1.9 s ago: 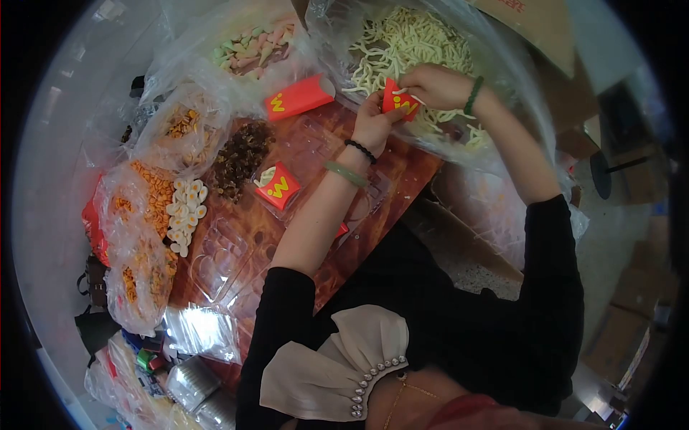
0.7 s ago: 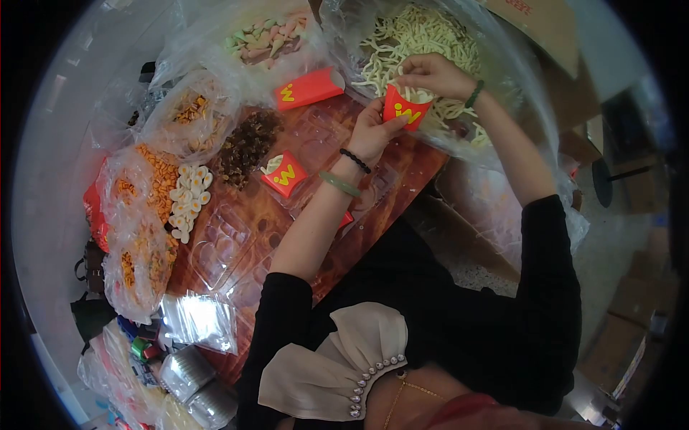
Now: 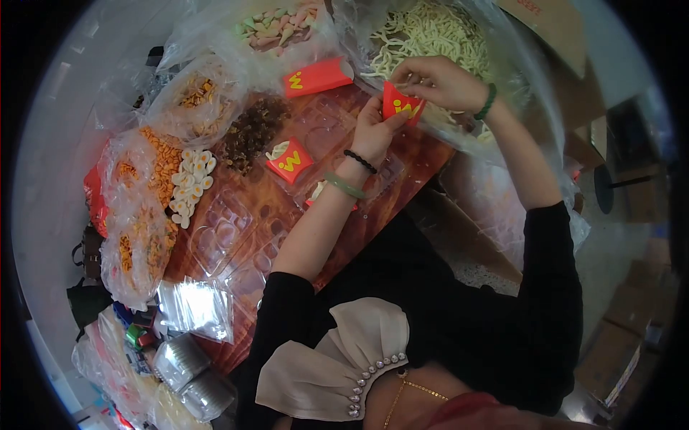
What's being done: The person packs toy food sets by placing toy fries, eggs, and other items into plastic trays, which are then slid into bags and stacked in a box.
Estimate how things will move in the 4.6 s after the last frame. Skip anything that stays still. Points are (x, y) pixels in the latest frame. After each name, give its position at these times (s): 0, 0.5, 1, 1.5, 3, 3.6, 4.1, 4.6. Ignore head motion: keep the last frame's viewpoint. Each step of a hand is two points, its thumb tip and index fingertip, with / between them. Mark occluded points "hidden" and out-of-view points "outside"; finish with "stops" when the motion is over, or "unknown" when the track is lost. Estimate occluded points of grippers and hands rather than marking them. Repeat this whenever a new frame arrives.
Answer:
red toy fry carton: (402, 105) (373, 106) (370, 114) (346, 138) (235, 241) (234, 253) (224, 261) (204, 265)
handful of toy fries: (407, 91) (375, 88) (370, 96) (323, 129) (191, 287) (193, 292) (187, 298) (170, 299)
left hand: (407, 111)/(401, 96) (375, 115)/(369, 96) (370, 123)/(365, 105) (350, 149)/(338, 130) (235, 259)/(221, 248) (235, 267)/(222, 258) (226, 274)/(215, 265) (203, 279)/(195, 272)
right hand: (408, 90)/(399, 82) (407, 69)/(414, 65) (412, 46)/(417, 41) (357, 128)/(346, 122) (217, 238)/(208, 230) (222, 262)/(212, 261) (218, 274)/(211, 276) (196, 269)/(190, 270)

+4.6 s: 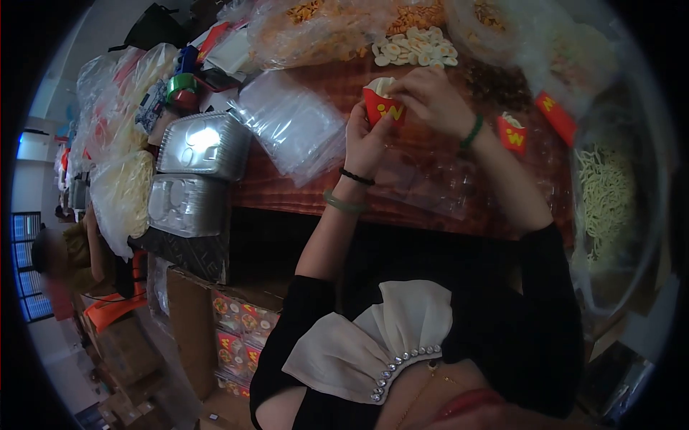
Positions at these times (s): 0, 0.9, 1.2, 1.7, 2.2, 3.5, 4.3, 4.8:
red toy fry carton: hidden hidden hidden hidden (559, 113) (597, 165) (596, 200) (597, 197)
handful of toy fries: (382, 86) (373, 77) hidden hidden hidden (402, 85) stops
large plastic bag of toy fries: (609, 199) (609, 199) (609, 199) (609, 199) (609, 199) (609, 199) (611, 208) (623, 209)
left hand: (389, 114)/(382, 99) (386, 104)/(368, 84) (397, 122)/(367, 72) (402, 119)/(384, 79) (481, 102)/(476, 54) (598, 169)/(596, 164) (596, 206)/(597, 194) (597, 203)/(598, 193)
right hand: (401, 101)/(394, 95) (383, 91)/(383, 87) (381, 89)/(385, 87) (386, 92)/(389, 84) (559, 116)/(562, 112) (592, 233)/(606, 223) (587, 271)/(591, 265) (589, 278)/(593, 274)

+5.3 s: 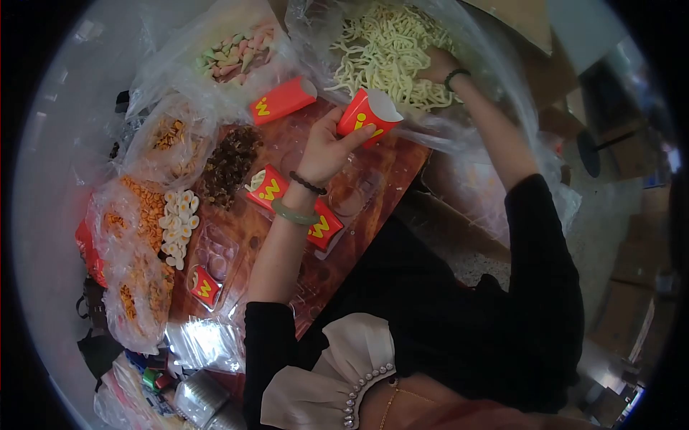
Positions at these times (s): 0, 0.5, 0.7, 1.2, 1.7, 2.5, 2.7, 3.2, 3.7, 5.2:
red toy fry carton: (368, 117) (377, 112) (388, 109) (403, 93) (399, 87) (394, 91) (389, 89) (382, 107) (322, 160) (260, 315)
handful of toy fries: hidden hidden hidden hidden (404, 63) (398, 75) (393, 72) (385, 89) (309, 142) (242, 312)
left hand: (370, 126)/(367, 111) (381, 115)/(378, 104) (388, 108)/(387, 102) (405, 92)/(401, 86) (403, 85)/(394, 76) (398, 89)/(389, 77) (388, 92)/(382, 74) (385, 110)/(378, 92) (327, 174)/(310, 152) (274, 325)/(228, 344)
right hand: (416, 76)/(426, 51) (414, 81)/(421, 62) (417, 84)/(427, 72) (417, 59)/(429, 47) (402, 71)/(395, 54) (400, 75)/(396, 78) (416, 52)/(411, 50) (406, 96)/(400, 88) (322, 161)/(318, 152) (228, 299)/(222, 291)

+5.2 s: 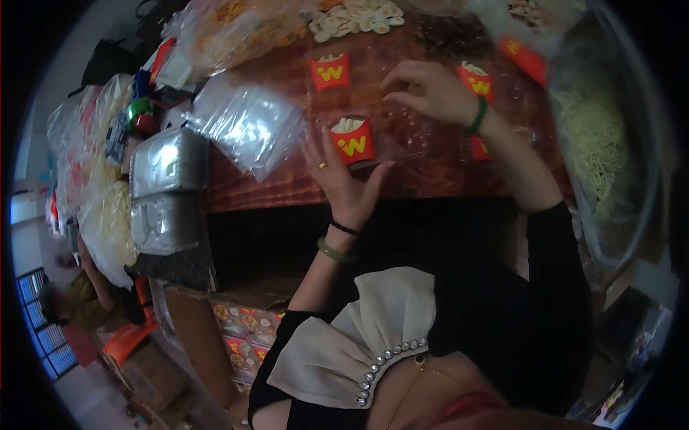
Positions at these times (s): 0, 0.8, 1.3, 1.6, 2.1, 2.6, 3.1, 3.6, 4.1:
toy fried egg: hidden hidden hidden hidden outside (331, 42) (342, 56) (371, 57) (379, 113)
left hand: (386, 164)/(326, 128) (453, 51)/(447, 20) (373, 23)/(365, 5) (369, 19)/(361, 10) outside (324, 41)/(333, 34) (339, 55)/(344, 47) (344, 68)/(346, 67) (357, 86)/(361, 77)
right hand: (391, 96)/(389, 86) (534, 87)/(534, 86) (437, 36)/(429, 30) (374, 18)/(379, 13) outside (360, 40)/(361, 38) (362, 44)/(362, 40) (380, 56)/(377, 54) (380, 89)/(379, 85)

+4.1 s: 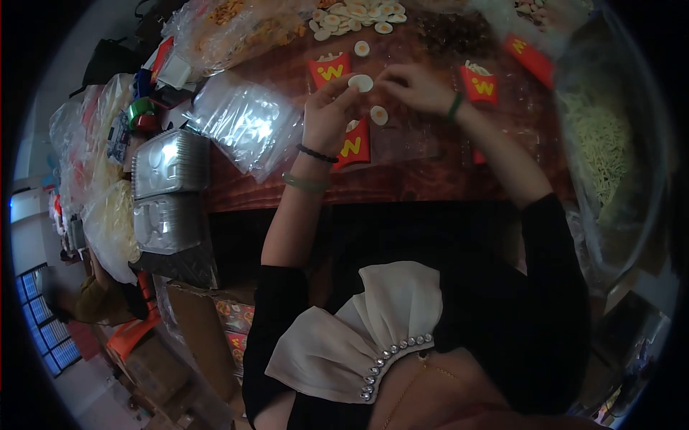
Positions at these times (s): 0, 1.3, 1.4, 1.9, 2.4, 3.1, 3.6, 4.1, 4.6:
toy fried egg: (361, 83) (491, 70) (500, 71) stops
toy fried egg: hidden hidden hidden (395, 18) (468, 26) (511, 123) (513, 130) stops
plastic bag of orange toy food: (239, 27) (239, 27) (239, 27) (239, 27) (239, 27) (239, 27) (239, 27) (265, 17) (269, 15)
left hand: (355, 88)/(360, 78) (429, 105)/(430, 84) (425, 99)/(425, 79) (431, 109)/(431, 91) (434, 129)/(436, 111) (487, 169)/(500, 156) (242, 8)/outside (246, 10)/(236, 3) (254, 2)/(247, 2)
right hand: (380, 90)/(379, 86) (409, 25)/(409, 19) (387, 25)/(390, 19) (395, 26)/(403, 22) (476, 35)/(473, 25) (520, 127)/(520, 118) (557, 149)/(559, 138) (551, 122)/(550, 113) (554, 121)/(552, 109)

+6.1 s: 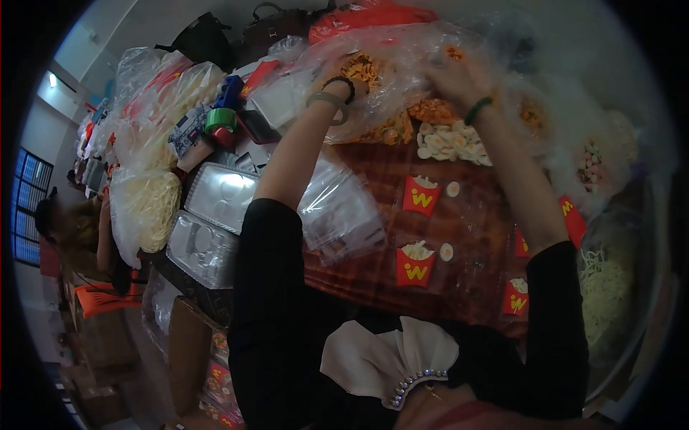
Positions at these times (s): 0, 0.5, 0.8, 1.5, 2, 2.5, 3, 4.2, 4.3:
handful of orange toy food pieces: hidden hidden hidden hidden hidden (357, 88) (357, 77) (394, 204) (397, 206)
left hand: (372, 84)/(363, 66) (353, 63)/(344, 62) (341, 31)/(333, 28) (360, 100)/(357, 87) (367, 89)/(356, 77) (346, 64)/(353, 63) (347, 68)/(359, 61) (394, 185)/(407, 184) (396, 184)/(408, 186)
right hand: (419, 69)/(419, 65) (335, 123)/(335, 88) (368, 80)/(365, 74) (363, 130)/(359, 119) (377, 109)/(374, 101) (376, 102)/(372, 81) (374, 78)/(373, 69) (463, 197)/(459, 191) (460, 203)/(457, 199)

